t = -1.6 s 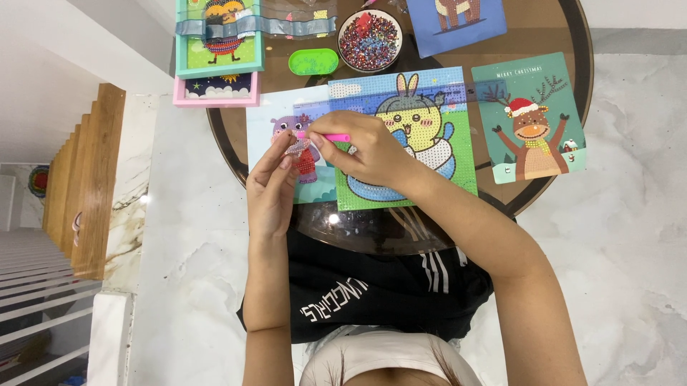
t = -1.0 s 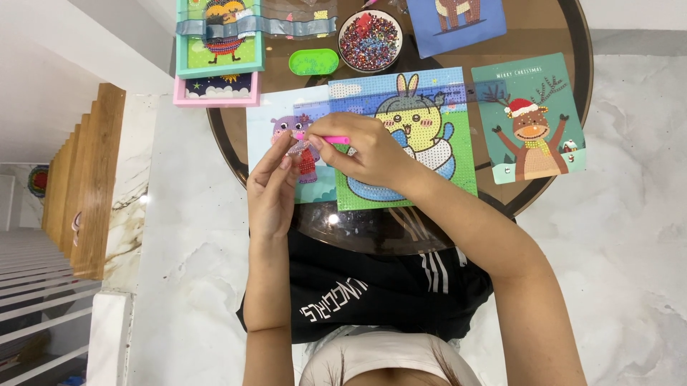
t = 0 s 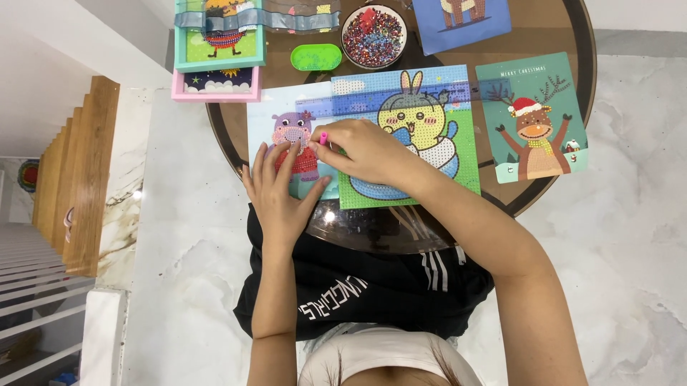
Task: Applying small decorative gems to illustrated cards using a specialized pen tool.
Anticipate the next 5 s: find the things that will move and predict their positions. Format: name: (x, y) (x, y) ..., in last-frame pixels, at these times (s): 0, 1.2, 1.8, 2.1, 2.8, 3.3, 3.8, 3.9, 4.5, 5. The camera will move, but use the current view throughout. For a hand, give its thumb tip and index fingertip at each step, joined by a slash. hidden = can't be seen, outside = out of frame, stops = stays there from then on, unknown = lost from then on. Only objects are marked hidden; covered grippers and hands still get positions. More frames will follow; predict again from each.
pink gem applicator pen: (322, 139) (323, 132) (321, 136) (321, 136) (322, 136) (323, 136) (332, 116) (343, 102) (552, 163) (540, 164)
left hand: (329, 179)/(302, 142) (337, 182)/(279, 137) (338, 183)/(280, 137) (338, 181)/(280, 137) (339, 182)/(282, 137) (339, 182)/(282, 137) (334, 177)/(299, 141) (330, 172)/(302, 144) (303, 137)/(296, 107) (306, 122)/(313, 88)
right hand: (320, 143)/(315, 151) (319, 135)/(308, 134) (315, 140)/(307, 137) (315, 141)/(306, 138) (316, 141)/(304, 137) (316, 141)/(306, 138) (323, 119)/(313, 115) (338, 106)/(324, 98) (550, 174)/(526, 158) (551, 173)/(528, 160)

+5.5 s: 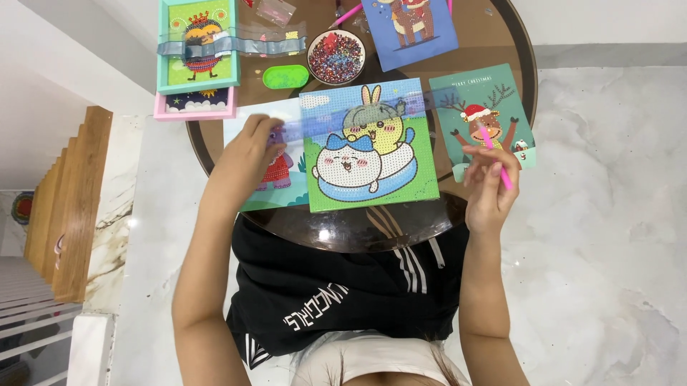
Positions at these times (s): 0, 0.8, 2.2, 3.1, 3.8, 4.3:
pink gem applicator pen: (495, 155) (520, 157) (513, 151) (367, 92) (283, 45) (286, 52)
translucent blue ruler: (367, 114) (400, 161) (377, 109) (370, 103) stops
left hand: (278, 148)/(279, 124) (313, 212)/(308, 185) (297, 136)/(295, 110) (346, 116)/(346, 77) (291, 62)/(285, 52) (294, 68)/(285, 58)
right hand: (501, 162)/(484, 152) (501, 161)/(516, 154) (497, 155)/(508, 147) (357, 95)/(355, 92) (356, 64)/(355, 40) (358, 59)/(356, 46)

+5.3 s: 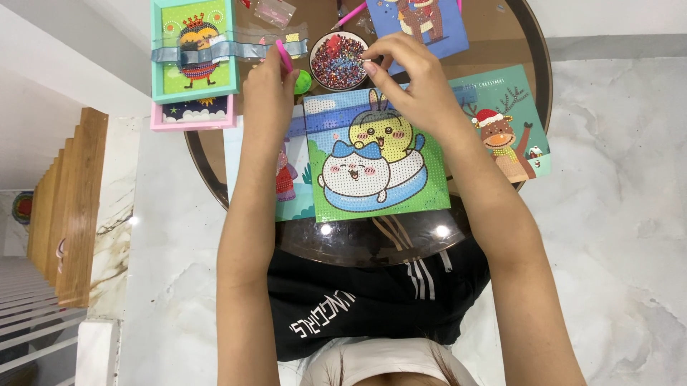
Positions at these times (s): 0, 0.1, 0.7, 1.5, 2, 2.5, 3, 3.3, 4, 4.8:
pink gem applicator pen: (286, 58) (282, 55) (268, 119) (282, 125) (283, 125) (285, 126) (285, 126) (285, 126) (249, 127) (270, 131)
left hand: (294, 73)/(285, 67) (294, 72)/(284, 63) (288, 128)/(283, 116) (294, 137)/(295, 127) (296, 137)/(295, 127) (297, 138)/(297, 129) (297, 138)/(297, 129) (297, 138)/(296, 128) (262, 130)/(268, 128) (274, 133)/(279, 140)
right hand: (367, 67)/(365, 61) (367, 69)/(365, 66) (344, 116)/(335, 109) (342, 119)/(337, 117) (342, 121)/(337, 118) (343, 121)/(336, 118) (342, 122)/(335, 117) (342, 123)/(335, 118) (345, 126)/(335, 119) (348, 133)/(334, 121)

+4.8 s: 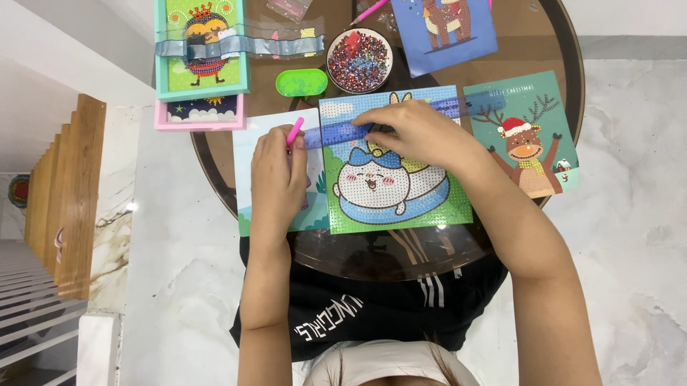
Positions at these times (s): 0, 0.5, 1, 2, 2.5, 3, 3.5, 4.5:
pink gem applicator pen: (293, 135) (281, 124) stops
right hand: (374, 138)/(360, 125) (379, 132)/(359, 122) (379, 128)/(357, 118) (375, 132)/(357, 121) (375, 131)/(355, 119) (375, 132)/(354, 121) (375, 132)/(355, 121) (384, 103)/(372, 92)

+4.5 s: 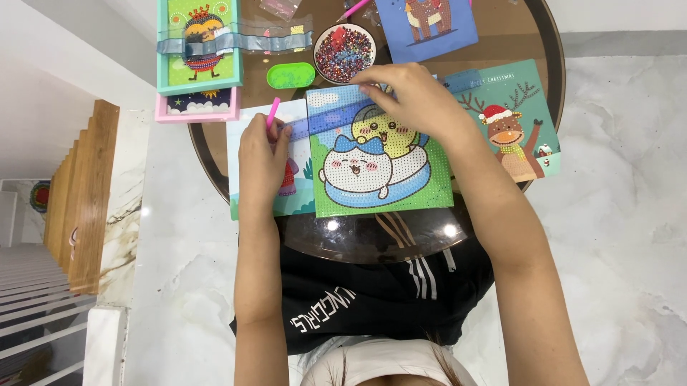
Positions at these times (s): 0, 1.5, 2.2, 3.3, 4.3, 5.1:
pink gem applicator pen: (272, 117) (267, 119) (256, 117) (234, 121) (244, 118) (233, 116)
translucent blue ruler: (380, 105) (377, 108) (374, 107) (374, 102) (385, 94) (384, 89)
left hand: (288, 130)/(278, 139) (283, 130)/(277, 139) (277, 126)/(272, 138) (256, 118)/(252, 134) (259, 119)/(272, 127) (261, 114)/(263, 110)
right hand: (366, 92)/(354, 82) (368, 100)/(357, 85) (365, 103)/(359, 85) (358, 118)/(348, 99) (370, 109)/(358, 88) (370, 101)/(358, 94)

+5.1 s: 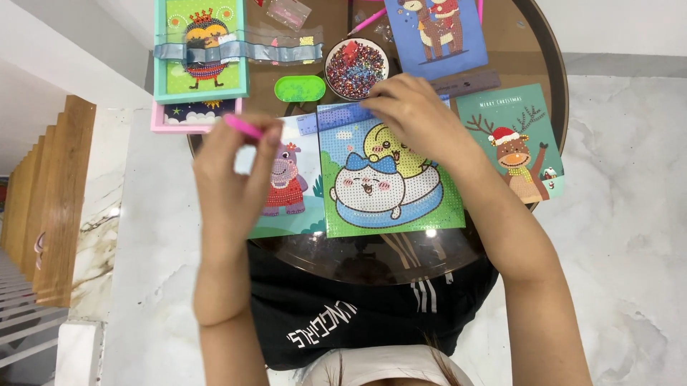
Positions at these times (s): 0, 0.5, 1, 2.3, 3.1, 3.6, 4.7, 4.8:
pink gem applicator pen: (247, 129) (278, 8) (269, 16) (350, 118) (355, 115) (356, 105) stops
left hand: (276, 127)/(278, 123) (299, 13)/(297, 6) (293, 30)/(289, 17) (320, 170)/(299, 141) (389, 364)/(397, 360) (316, 359)/(323, 356) (314, 380)/(321, 374) (313, 380)/(319, 375)
right hand: (378, 112)/(365, 105) (356, 153)/(336, 146) (354, 146)/(335, 133) (346, 121)/(338, 113) (343, 121)/(336, 112) (346, 111)/(341, 104) stops

